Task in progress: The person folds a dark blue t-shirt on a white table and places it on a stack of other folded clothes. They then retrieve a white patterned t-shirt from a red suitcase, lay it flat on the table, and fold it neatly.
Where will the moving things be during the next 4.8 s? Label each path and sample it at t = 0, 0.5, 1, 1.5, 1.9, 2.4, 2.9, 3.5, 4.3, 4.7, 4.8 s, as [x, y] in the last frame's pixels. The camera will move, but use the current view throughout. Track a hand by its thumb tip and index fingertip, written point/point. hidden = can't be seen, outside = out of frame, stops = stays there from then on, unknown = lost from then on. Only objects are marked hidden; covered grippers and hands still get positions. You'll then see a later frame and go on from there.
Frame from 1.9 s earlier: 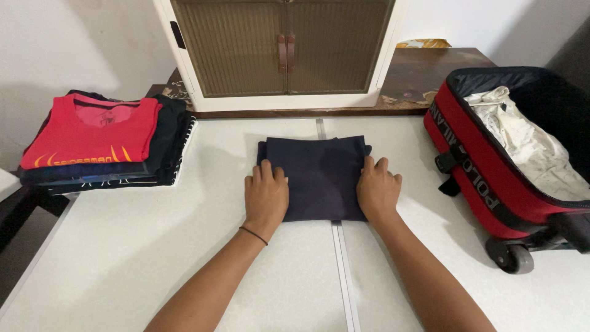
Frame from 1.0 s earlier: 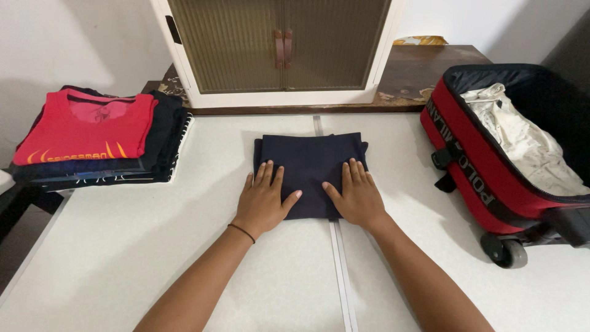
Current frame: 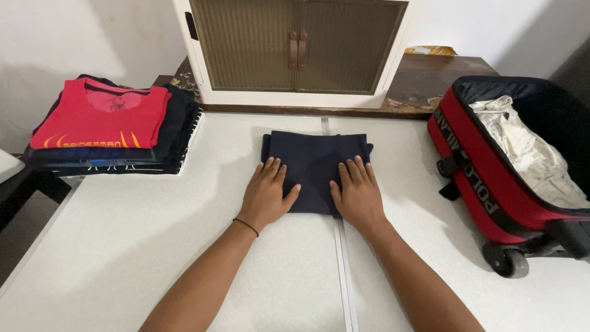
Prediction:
left hand: [298, 186]/[282, 166] [299, 186]/[289, 167] [299, 184]/[289, 170] [296, 187]/[290, 170] [289, 186]/[280, 167] [301, 194]/[295, 173] [304, 197]/[294, 173] [279, 184]/[265, 176] [268, 187]/[267, 171] [302, 193]/[296, 172] [309, 197]/[303, 174]
right hand: [333, 182]/[344, 163] [321, 190]/[338, 168] [347, 180]/[365, 164] [322, 190]/[339, 168] [336, 184]/[356, 163] [333, 187]/[344, 165] [333, 190]/[354, 166] [356, 178]/[374, 170] [365, 177]/[371, 167] [330, 189]/[335, 168] [323, 193]/[327, 171]

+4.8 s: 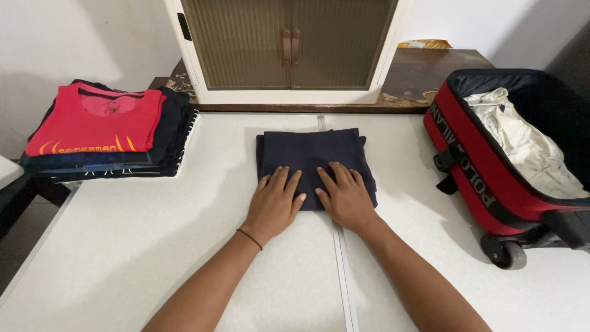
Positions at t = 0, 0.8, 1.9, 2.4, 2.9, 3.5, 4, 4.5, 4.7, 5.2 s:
dark blue t-shirt: [313, 170] [313, 170] [313, 170] [313, 170] [311, 170] [303, 191] stops
left hand: [304, 195]/[297, 171] [303, 196]/[293, 173] [275, 186]/[265, 167] [220, 169]/[222, 162] [252, 170]/[251, 163] [275, 180]/[267, 187] [339, 148]/[338, 140] [347, 142]/[340, 145] [348, 143]/[341, 144] [288, 169]/[277, 151]
right hand: [318, 190]/[321, 168] [328, 188]/[353, 163] [339, 181]/[357, 160] [256, 182]/[272, 169] [302, 160]/[304, 151] [309, 187]/[313, 168] [329, 186]/[343, 164] [330, 188]/[343, 166] [331, 189]/[344, 167] [317, 184]/[321, 158]

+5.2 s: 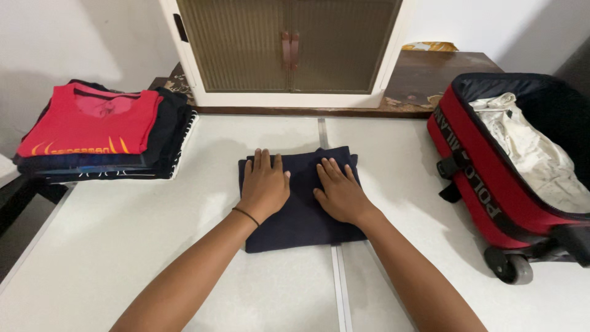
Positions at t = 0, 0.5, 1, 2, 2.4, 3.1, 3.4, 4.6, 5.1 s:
dark blue t-shirt: [301, 198] [301, 198] [301, 198] [303, 197] [303, 195] [300, 195] [301, 193] [303, 184] [312, 179]
left hand: [287, 175]/[276, 156] [285, 179]/[273, 159] [269, 167]/[258, 151] [257, 167]/[246, 171] [257, 152]/[251, 154] [258, 164]/[241, 160] [256, 174]/[244, 179] [259, 190]/[255, 182] [245, 185]/[248, 175]
right hand: [317, 191]/[321, 164] [309, 176]/[316, 155] [328, 168]/[342, 149] [341, 164]/[356, 158] [351, 162]/[356, 160] [341, 167]/[360, 167] [341, 168]/[358, 170] [313, 188]/[333, 169] [302, 181]/[311, 168]

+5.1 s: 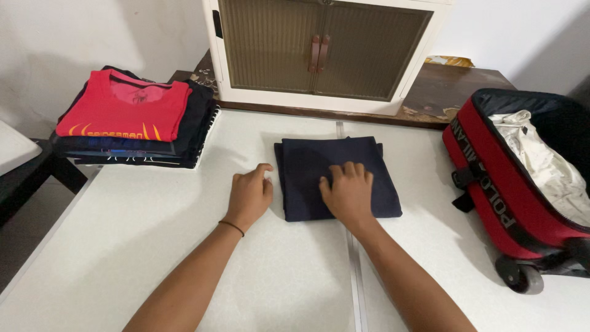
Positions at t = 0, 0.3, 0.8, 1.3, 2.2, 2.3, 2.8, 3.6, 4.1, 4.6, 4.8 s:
dark blue t-shirt: [336, 179] [336, 179] [343, 177] [324, 157] [314, 196] stops
left hand: [268, 180]/[271, 170] [242, 177]/[245, 173] [247, 181]/[250, 177] [267, 177]/[267, 175] [275, 184]/[257, 157] [275, 183]/[254, 155] [263, 170]/[256, 169] [269, 149]/[262, 152] [261, 149]/[263, 156] [276, 161]/[265, 154] [303, 203]/[293, 184]
right hand: [323, 180]/[333, 168] [271, 191]/[300, 174] [294, 177]/[286, 161] [339, 142]/[318, 109] [363, 175]/[362, 178] [361, 169]/[365, 176] [366, 158]/[371, 162] [359, 150]/[353, 157] [358, 151]/[355, 155] [353, 167]/[366, 149] [333, 192]/[341, 175]

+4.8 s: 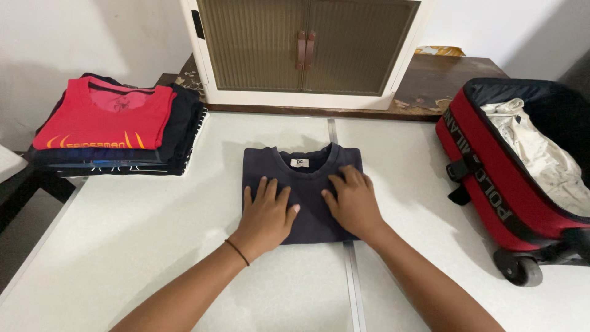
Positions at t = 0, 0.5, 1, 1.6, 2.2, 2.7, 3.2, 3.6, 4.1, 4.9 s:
dark blue t-shirt: [305, 196] [305, 181] [306, 181] [306, 181] [306, 181] [306, 181] [304, 198] [300, 213] stops
left hand: [296, 207]/[284, 187] [295, 192]/[286, 173] [275, 206]/[268, 179] [289, 210]/[289, 188] [283, 205]/[277, 181] [275, 198]/[260, 175] [256, 192]/[237, 176] [253, 185]/[254, 193] [253, 181]/[246, 177] [244, 172]/[242, 178]
right hand: [325, 194]/[333, 176] [320, 186]/[330, 167] [335, 196]/[347, 172] [320, 204]/[324, 180] [341, 196]/[354, 176] [340, 193]/[355, 175] [349, 192]/[367, 173] [343, 191]/[345, 198] [340, 191]/[351, 187] [351, 172]/[348, 175]

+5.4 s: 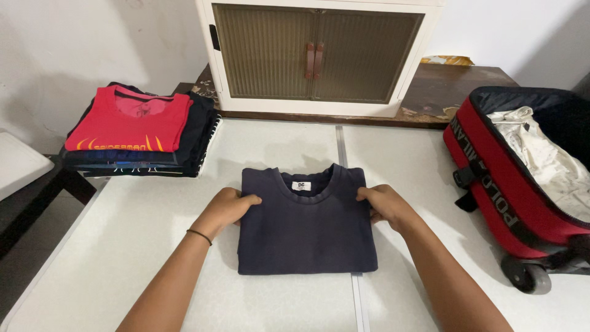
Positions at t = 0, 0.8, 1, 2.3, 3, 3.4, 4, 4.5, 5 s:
dark blue t-shirt: [306, 221] [310, 201] [311, 199] [295, 209] [261, 180] [182, 146] [117, 97] [131, 110] [131, 114]
left hand: [258, 200]/[252, 207] [295, 216]/[276, 191] [295, 217]/[276, 191] [250, 187]/[255, 194] [202, 172]/[198, 167] [107, 143]/[95, 133] [35, 74]/[30, 84] [62, 90]/[58, 102] [67, 98]/[60, 108]
right hand: [358, 193]/[359, 201] [309, 220]/[314, 194] [324, 217]/[337, 188] [340, 192]/[337, 193] [304, 176]/[310, 176] [235, 142]/[241, 137] [170, 76]/[172, 74] [179, 92]/[186, 95] [176, 101]/[187, 102]

